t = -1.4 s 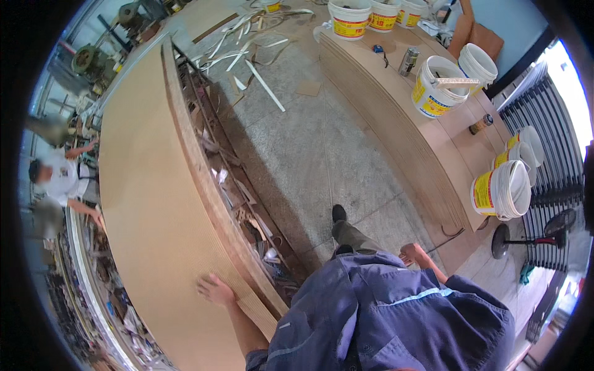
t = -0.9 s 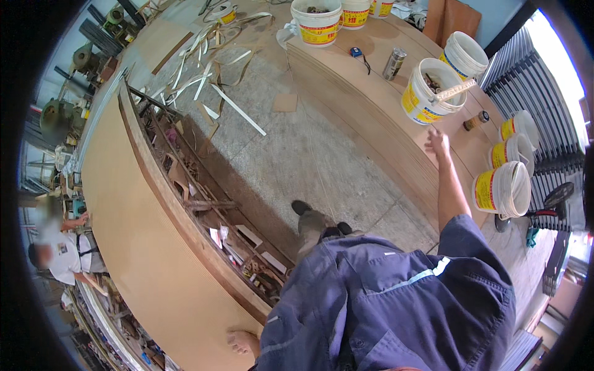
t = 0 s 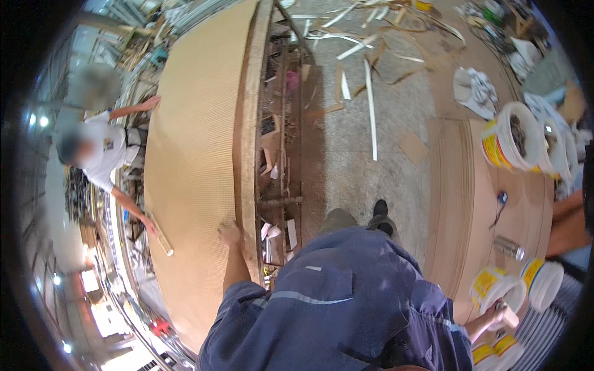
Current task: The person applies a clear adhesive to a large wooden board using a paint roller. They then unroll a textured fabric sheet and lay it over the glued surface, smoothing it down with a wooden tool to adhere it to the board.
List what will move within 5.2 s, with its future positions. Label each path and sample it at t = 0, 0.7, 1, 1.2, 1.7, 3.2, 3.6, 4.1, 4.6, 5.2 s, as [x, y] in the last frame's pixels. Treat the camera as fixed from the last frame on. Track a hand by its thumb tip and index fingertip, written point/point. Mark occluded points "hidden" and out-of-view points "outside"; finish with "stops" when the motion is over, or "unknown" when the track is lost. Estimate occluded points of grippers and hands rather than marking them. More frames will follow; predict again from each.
wooden smoothing stick: [506, 314] [408, 11] [274, 17] [216, 56] [199, 65] [234, 24] [186, 105] [226, 17] [234, 21] [184, 57]
left hand: [234, 220]/[222, 223] [215, 133]/[204, 138] [224, 103]/[213, 106] [225, 100]/[214, 103] [223, 111]/[212, 115] [222, 111]/[212, 120] [221, 112]/[211, 119] [223, 88]/[212, 96] [224, 75]/[214, 81] [222, 71]/[213, 78]
right hand: [504, 311]/[503, 305] [418, 41]/[408, 43] [292, 37]/[296, 35] [239, 63]/[243, 60] [220, 68]/[217, 70] [239, 27]/[236, 23] [206, 111]/[199, 117] [232, 22]/[230, 18] [247, 25]/[244, 19] [193, 61]/[193, 61]

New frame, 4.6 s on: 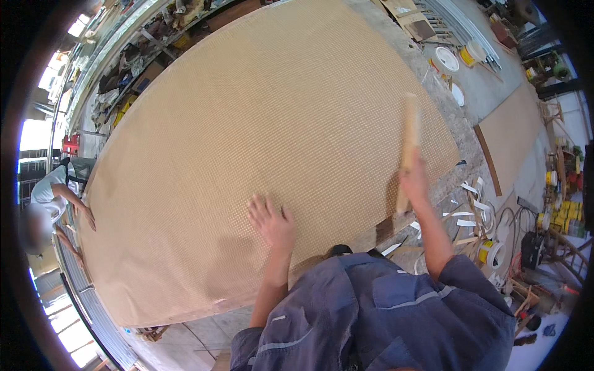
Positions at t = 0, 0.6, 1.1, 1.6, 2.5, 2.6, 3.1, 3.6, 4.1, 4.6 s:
wooden smoothing stick: [407, 153] [296, 69] [324, 61] [396, 74] [369, 64] [388, 86] [420, 140] [218, 208] [417, 139] [198, 301]
left hand: [284, 208]/[266, 196] [288, 201]/[271, 189] [286, 201]/[269, 188] [274, 205]/[259, 192] [276, 204]/[260, 188] [275, 204]/[259, 189] [279, 201]/[262, 190] [260, 249]/[244, 242] [265, 258]/[250, 251] [240, 316]/[240, 312]
right hand: [402, 171]/[416, 153] [302, 75]/[304, 67] [328, 69]/[330, 59] [393, 79]/[405, 66] [364, 67]/[376, 53] [384, 88]/[398, 74] [414, 145]/[425, 132] [240, 216]/[234, 204] [413, 146]/[422, 127] [222, 303]/[207, 297]

